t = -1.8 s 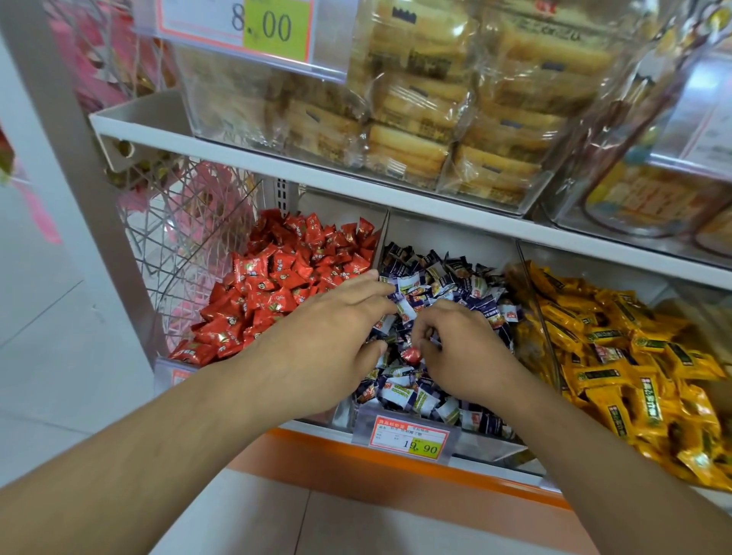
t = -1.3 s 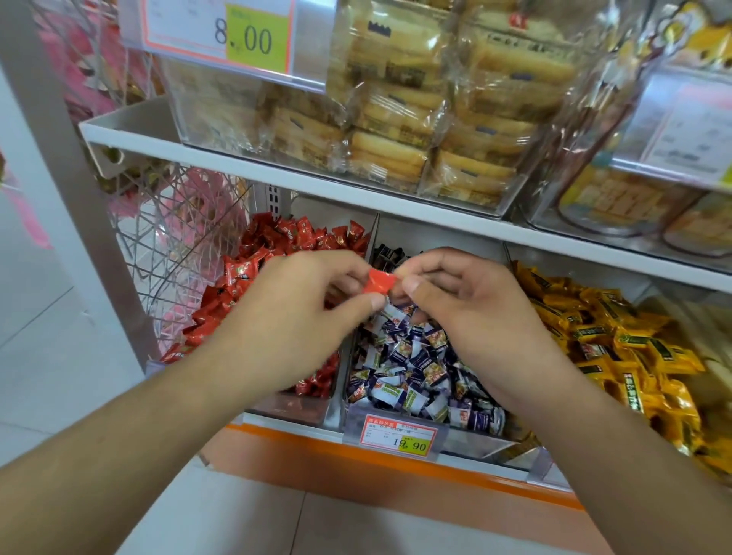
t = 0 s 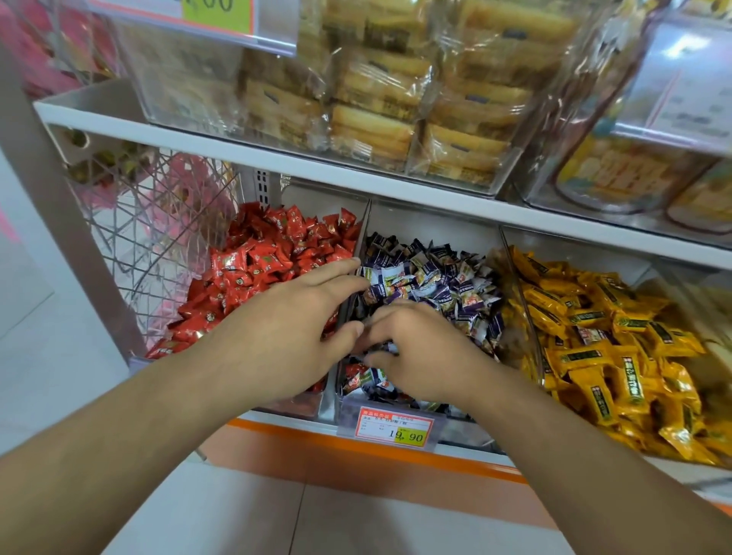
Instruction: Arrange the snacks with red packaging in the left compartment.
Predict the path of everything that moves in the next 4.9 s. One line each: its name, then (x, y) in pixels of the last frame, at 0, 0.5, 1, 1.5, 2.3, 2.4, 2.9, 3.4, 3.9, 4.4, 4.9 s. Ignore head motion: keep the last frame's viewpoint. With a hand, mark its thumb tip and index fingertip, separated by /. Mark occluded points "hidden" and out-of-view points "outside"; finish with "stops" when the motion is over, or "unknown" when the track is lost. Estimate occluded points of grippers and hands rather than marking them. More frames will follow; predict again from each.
red wrapped candy: hidden (364, 372) (381, 328) hidden hidden hidden hidden hidden hidden hidden hidden
red wrapped candy: hidden hidden hidden hidden hidden hidden (408, 386) (406, 376) (404, 364) (336, 255) hidden
left hand: (362, 321)/(375, 267) (363, 322)/(376, 269) (369, 318)/(376, 268) (303, 263)/(305, 245) (368, 338)/(381, 285) (369, 337)/(382, 286) (370, 338)/(382, 288) (368, 338)/(381, 292) (370, 338)/(383, 290) (341, 265)/(341, 254) (367, 346)/(384, 293)
right hand: (366, 356)/(351, 353) (366, 364)/(360, 368) (384, 324)/(381, 314) (398, 320)/(386, 309) (418, 338)/(419, 340) (426, 328)/(422, 329) (420, 376)/(405, 368) (430, 380)/(423, 392) (428, 348)/(417, 357) (407, 290)/(400, 292) (440, 373)/(413, 354)

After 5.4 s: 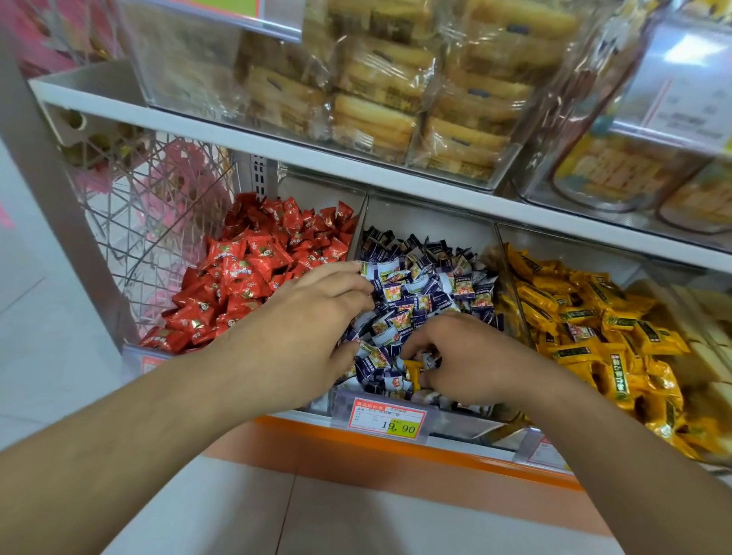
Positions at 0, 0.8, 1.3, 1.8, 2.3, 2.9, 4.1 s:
yellow wrapped candy bar: (413, 373) (657, 330) hidden hidden hidden hidden hidden
left hand: (359, 341)/(377, 300) (449, 331)/(447, 322) (405, 327)/(425, 284) (363, 304)/(364, 243) (357, 302)/(364, 245) stops
right hand: (421, 373)/(399, 352) (454, 315)/(463, 299) (606, 310)/(616, 293) (426, 386)/(397, 339) (390, 365)/(377, 341) (380, 384)/(368, 370) (380, 381)/(372, 381)

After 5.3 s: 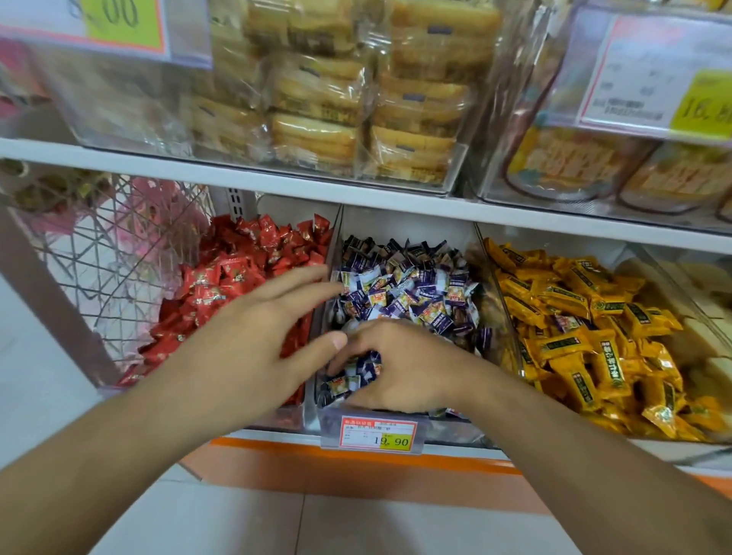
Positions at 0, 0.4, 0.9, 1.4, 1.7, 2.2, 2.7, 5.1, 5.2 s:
left hand: (342, 338)/(351, 277) (337, 349)/(353, 298) (337, 349)/(353, 303) (337, 346)/(353, 303) (337, 346)/(353, 307) (335, 347)/(351, 309) (461, 388)/(485, 365) unknown
right hand: (339, 404)/(329, 374) (338, 388)/(352, 374) (337, 408)/(332, 376) (365, 349)/(366, 342) (336, 391)/(337, 355) (360, 326)/(352, 316) (500, 338)/(482, 314) (504, 334)/(498, 334) (503, 333)/(500, 334)

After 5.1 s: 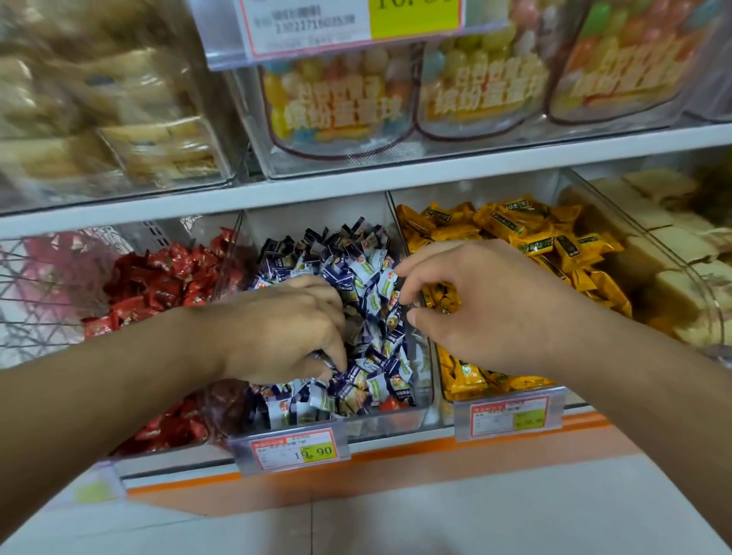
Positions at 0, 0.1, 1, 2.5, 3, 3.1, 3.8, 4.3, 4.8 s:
red wrapped candy: (391, 404) (391, 404) (282, 322) hidden hidden hidden hidden hidden hidden

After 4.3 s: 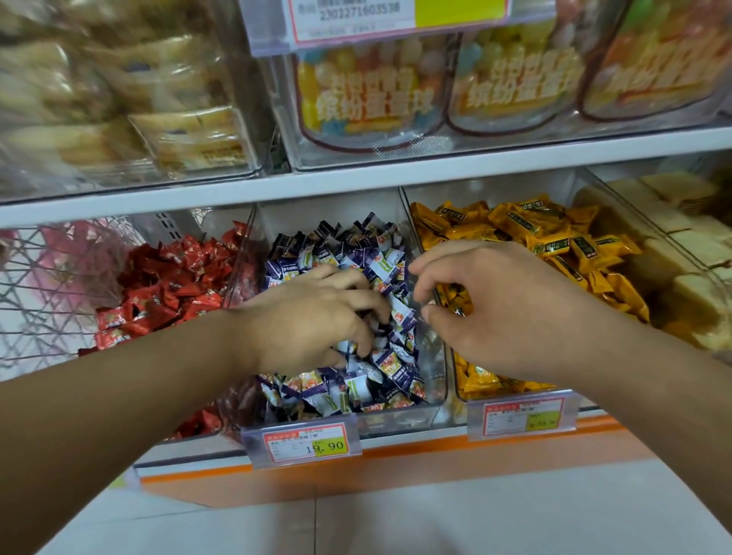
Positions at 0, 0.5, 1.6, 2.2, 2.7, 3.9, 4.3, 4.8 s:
left hand: (352, 372)/(374, 354) (374, 315)/(386, 251) (380, 370)/(386, 325) (459, 299)/(458, 240) (476, 335)/(475, 271) (206, 348)/(209, 289) (180, 357)/(194, 288) (212, 357)/(214, 328)
right hand: (426, 308)/(418, 312) (421, 306)/(418, 310) (476, 278)/(453, 258) (466, 327)/(455, 257) (503, 294)/(496, 243) (183, 384)/(180, 353) (181, 386)/(173, 356) (184, 386)/(176, 358)

